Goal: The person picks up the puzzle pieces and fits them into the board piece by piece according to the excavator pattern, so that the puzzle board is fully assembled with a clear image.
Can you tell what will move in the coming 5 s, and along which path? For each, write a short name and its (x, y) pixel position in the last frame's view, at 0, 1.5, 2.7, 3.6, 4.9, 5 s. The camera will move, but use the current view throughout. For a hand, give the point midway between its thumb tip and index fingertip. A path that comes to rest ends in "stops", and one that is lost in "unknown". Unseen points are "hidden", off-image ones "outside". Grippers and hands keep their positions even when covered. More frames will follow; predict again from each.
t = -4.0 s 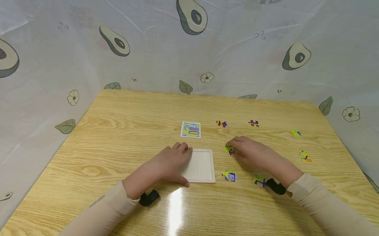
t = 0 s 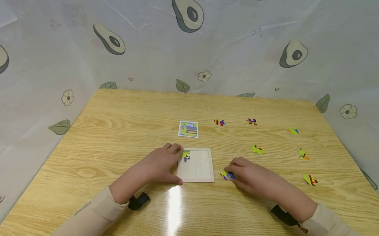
green puzzle piece with blue cab window: (227, 176) (196, 156) stops
right hand: (232, 176) (201, 157) (199, 158) (226, 159) (257, 180) (256, 180)

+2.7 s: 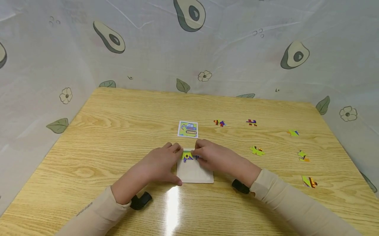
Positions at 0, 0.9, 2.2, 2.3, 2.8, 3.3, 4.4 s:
green corner puzzle piece with purple cab edge: hidden (258, 183) (256, 182) (254, 180) (255, 178) (255, 177) (228, 162)
right hand: (198, 158) (226, 160) (256, 182) (255, 182) (256, 179) (256, 179) (230, 164)

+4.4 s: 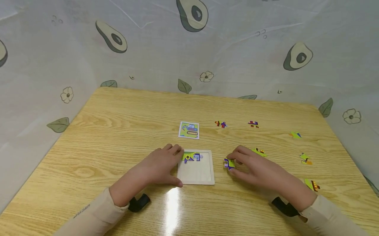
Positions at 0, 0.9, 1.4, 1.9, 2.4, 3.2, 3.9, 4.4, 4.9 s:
green corner puzzle piece with purple cab edge: (229, 164) (207, 158) stops
right hand: (232, 166) (209, 160) (207, 160) (207, 161) (207, 161) (207, 161) (230, 161) (282, 157) (310, 161)

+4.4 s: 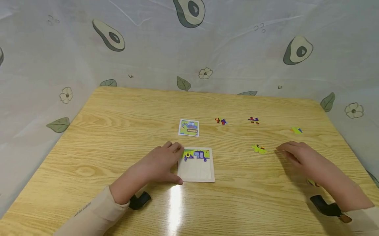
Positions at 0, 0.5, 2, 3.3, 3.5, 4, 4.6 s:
green puzzle piece with orange bucket: (307, 155) (308, 155) (300, 155) (231, 153) (221, 152) (198, 161) (187, 163)
right hand: (283, 153) (312, 156) (303, 157) (235, 154) (224, 155) (203, 162) (193, 165)

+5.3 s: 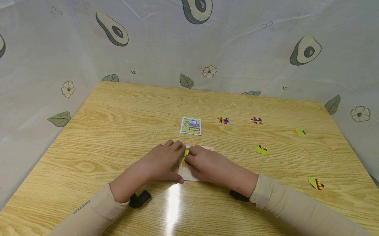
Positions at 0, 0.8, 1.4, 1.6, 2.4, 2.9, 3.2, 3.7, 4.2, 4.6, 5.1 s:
right hand: (192, 165) (193, 167) (193, 166) (193, 165) (191, 165) (191, 165) (191, 165) (192, 165) (192, 165) (193, 162) (218, 131)

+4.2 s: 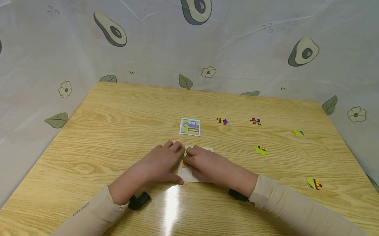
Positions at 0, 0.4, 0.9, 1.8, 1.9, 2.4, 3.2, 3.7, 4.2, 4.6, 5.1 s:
purple, red and green puzzle piece: (222, 121) (222, 121) (222, 121) (224, 121) (225, 122) (225, 123) (226, 124) (224, 122) (215, 132) (203, 150) (198, 164)
right hand: (192, 166) (193, 163) (218, 131) (224, 122) (225, 123) (227, 123) (228, 125) (227, 123) (218, 133) (208, 149) (202, 162)

